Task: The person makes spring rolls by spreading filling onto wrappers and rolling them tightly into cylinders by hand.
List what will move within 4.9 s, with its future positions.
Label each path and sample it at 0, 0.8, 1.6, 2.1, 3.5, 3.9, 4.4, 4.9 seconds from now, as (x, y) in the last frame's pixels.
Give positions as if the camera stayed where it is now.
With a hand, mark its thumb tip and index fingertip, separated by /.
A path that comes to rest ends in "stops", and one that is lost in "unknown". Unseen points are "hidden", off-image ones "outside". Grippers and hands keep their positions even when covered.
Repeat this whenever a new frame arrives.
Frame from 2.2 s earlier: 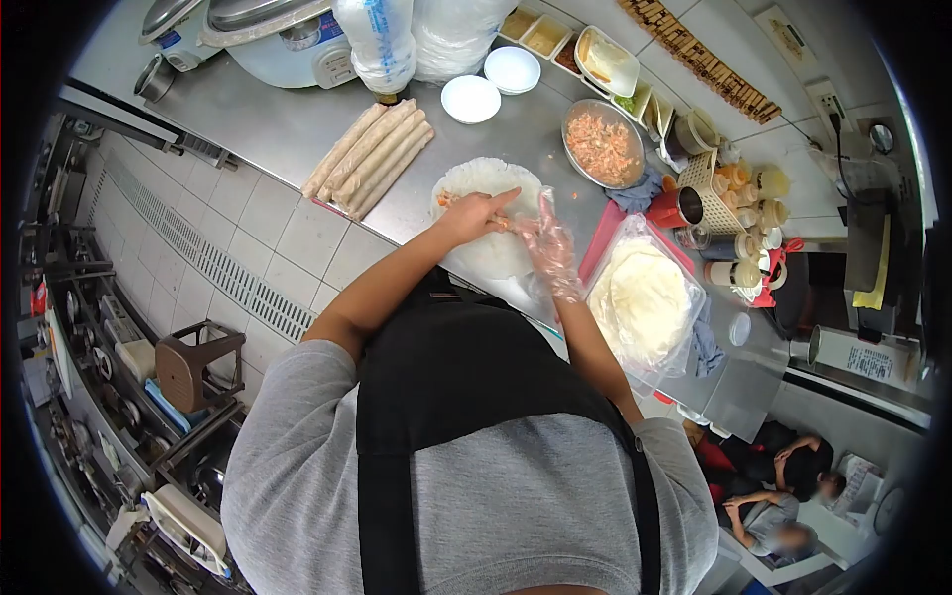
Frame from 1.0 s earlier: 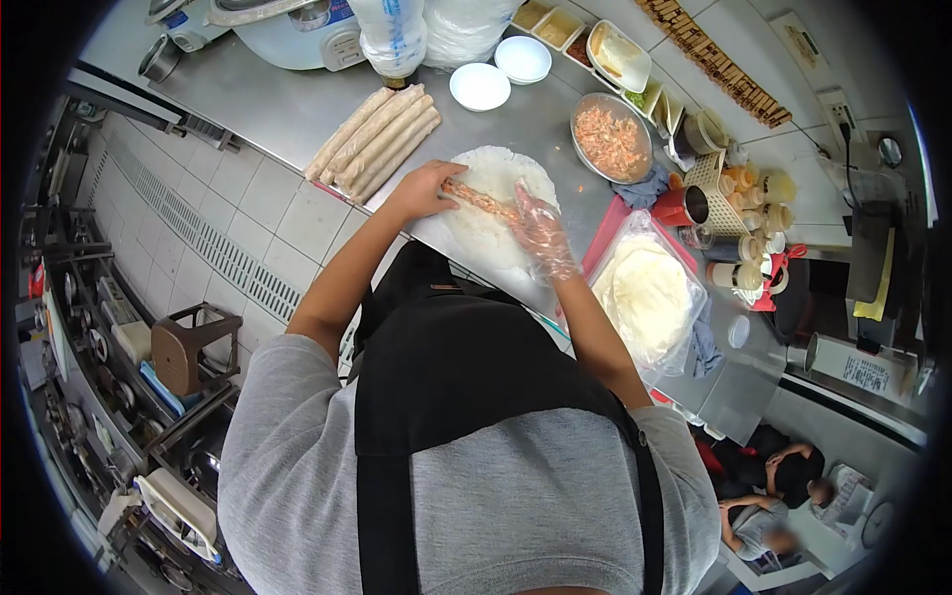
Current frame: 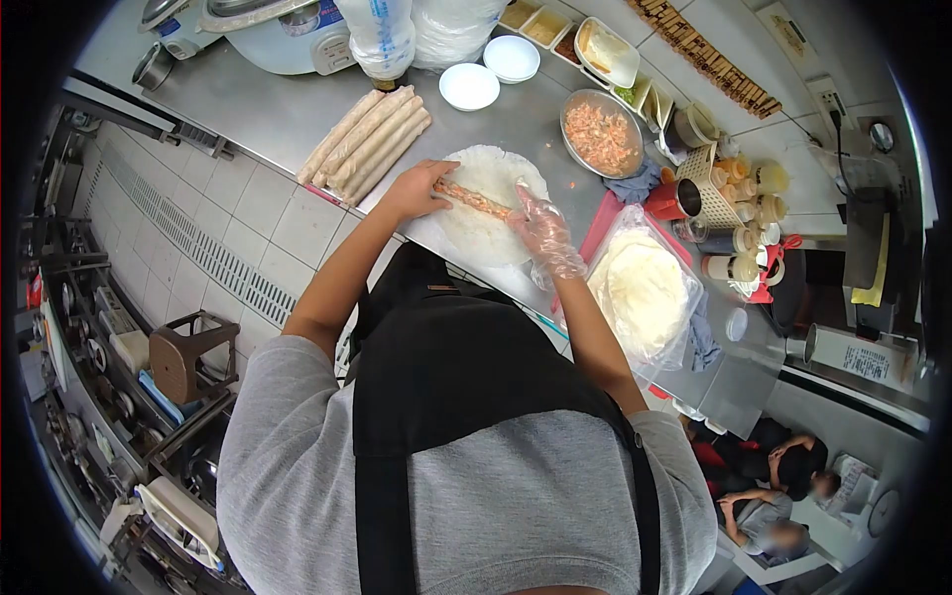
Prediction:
left hand: (445, 208)/(456, 166) (446, 207)/(458, 162) (447, 209)/(457, 161) (448, 208)/(459, 159) (449, 198)/(468, 157) (442, 216)/(463, 188) (446, 228)/(461, 221) (466, 184)/(482, 176)
right hand: (511, 228)/(523, 180) (528, 233)/(552, 187) (514, 226)/(535, 179) (528, 231)/(550, 188) (536, 233)/(553, 193) (546, 239)/(560, 198) (543, 235)/(570, 201) (546, 231)/(560, 206)

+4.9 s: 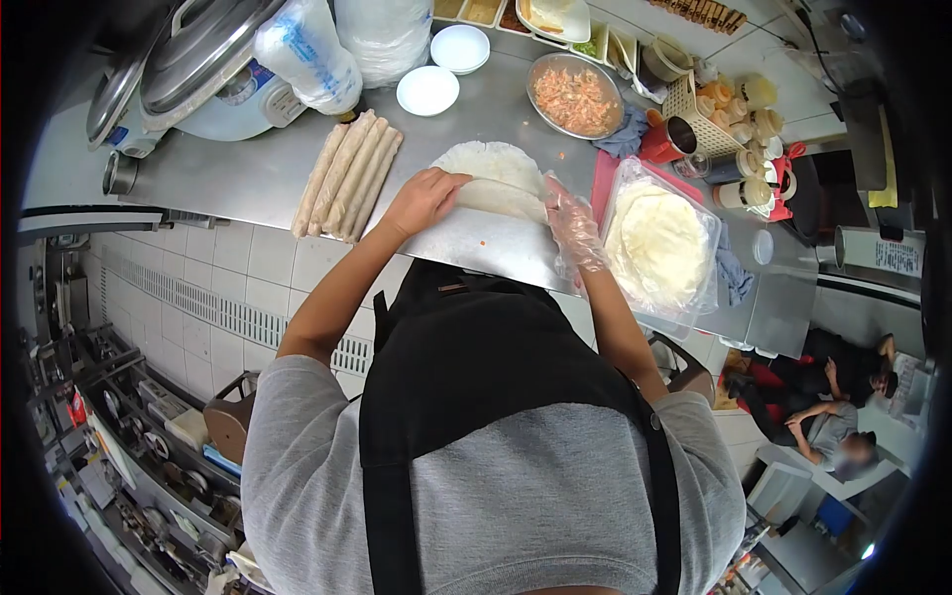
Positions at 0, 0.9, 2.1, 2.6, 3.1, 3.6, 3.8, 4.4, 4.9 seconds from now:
spring roll wrapper with filling: (489, 184) (483, 186) (484, 201) (480, 196) (477, 206) (482, 205) (475, 215) (478, 203) (473, 203)
left hand: (454, 191)/(467, 180) (485, 207)/(499, 163) (525, 237)/(527, 211) (516, 232)/(507, 217) (475, 224)/(472, 205) (457, 226)/(455, 209) (454, 232)/(453, 215) (467, 220)/(477, 201) (453, 215)/(455, 195)
right hand: (549, 210)/(555, 181) (507, 213)/(510, 167) (518, 175)/(499, 147) (490, 161)/(493, 156) (502, 175)/(493, 153) (463, 214)/(457, 175) (478, 234)/(472, 195) (499, 159)/(499, 154) (506, 155)/(500, 151)

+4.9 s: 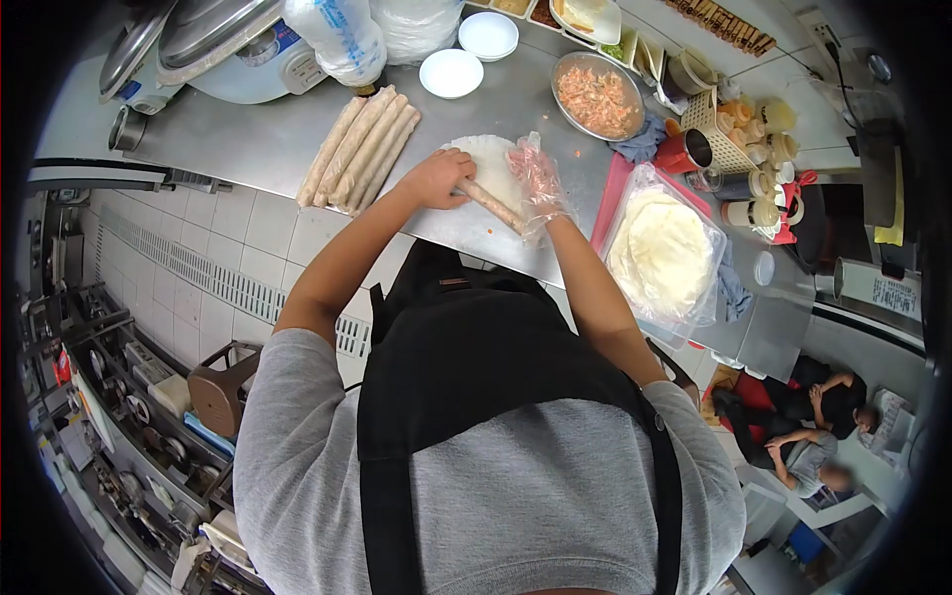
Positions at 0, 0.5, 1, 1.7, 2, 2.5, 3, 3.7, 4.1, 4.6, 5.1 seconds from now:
spring roll wrapper with filling: (485, 190) (485, 193) (481, 188) (482, 199) (486, 197) (496, 193) (506, 184) (501, 172) (508, 179) (504, 173) (511, 186)
left hand: (464, 200)/(468, 180) (482, 219)/(484, 194) (522, 255)/(522, 230) (464, 210)/(470, 190) (464, 201)/(464, 188) (478, 198)/(482, 180) (489, 175)/(493, 169) (484, 89)/(468, 80) (536, 172)/(530, 160) (535, 229)/(547, 197) (513, 181)/(498, 147)
right hand: (524, 147)/(517, 142) (524, 145)/(517, 144) (533, 136)/(515, 140) (478, 222)/(479, 192) (516, 232)/(528, 214) (514, 226)/(518, 214) (524, 214)/(526, 201) (526, 213)/(536, 198) (533, 218)/(538, 200) (536, 221)/(546, 201) (538, 222)/(545, 206)

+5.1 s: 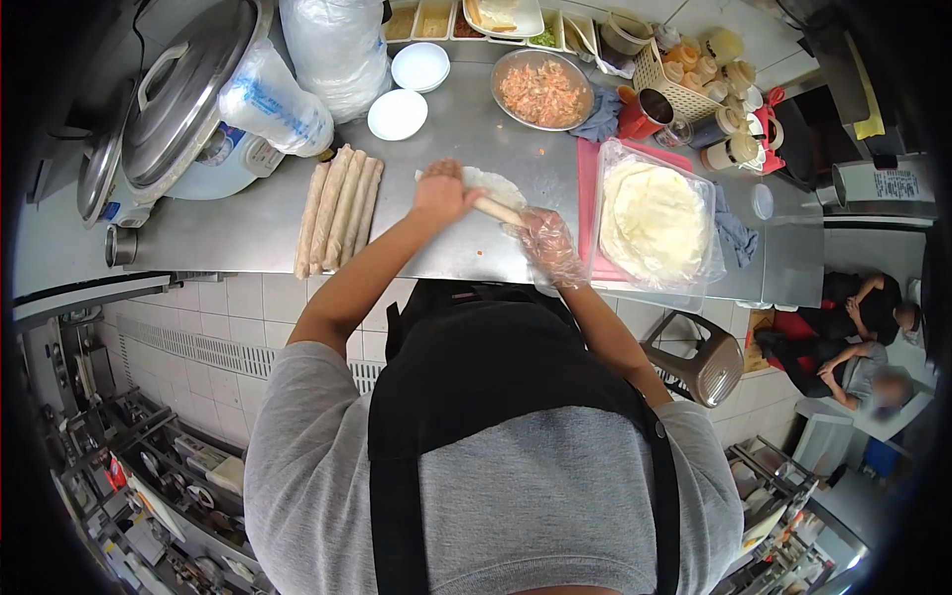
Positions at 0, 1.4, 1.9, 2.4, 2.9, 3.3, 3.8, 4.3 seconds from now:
spring roll wrapper with filling: (485, 204) (489, 161) (508, 175) (500, 171) (500, 170) (523, 167) (531, 148) (527, 144)
left hand: (486, 198)/(463, 171) (494, 170)/(494, 149) (504, 172)/(507, 150) (547, 199)/(544, 189) (550, 192)/(538, 178) (554, 192)/(552, 166) (551, 155)/(541, 147) (555, 154)/(541, 144)
right hand: (520, 231)/(522, 213) (506, 178)/(503, 161) (550, 208)/(554, 196) (546, 196)/(544, 197) (537, 179)/(540, 168) (540, 169)/(532, 154) (535, 162)/(534, 146) (530, 134)/(531, 125)

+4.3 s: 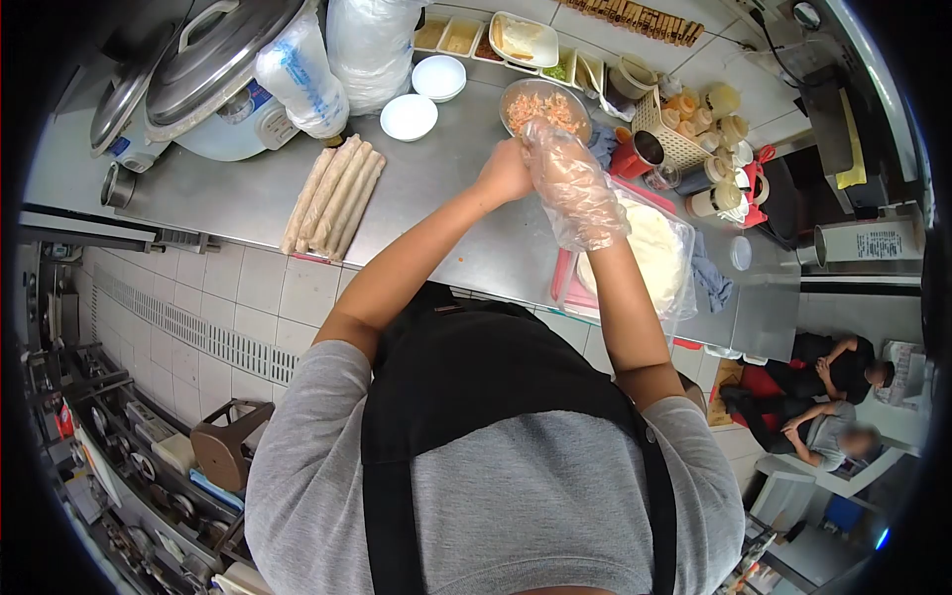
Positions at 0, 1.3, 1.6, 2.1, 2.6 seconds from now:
spring roll wrapper with filling: (524, 158) (462, 197) (495, 177) (448, 184) (311, 169)
left hand: (548, 171)/(536, 162) (511, 219)/(505, 210) (520, 192)/(517, 180) (487, 188)/(478, 175) (266, 154)/(257, 150)
right hand: (529, 147)/(531, 139) (513, 212)/(511, 206) (502, 182)/(504, 170) (484, 181)/(468, 172) (334, 184)/(325, 160)

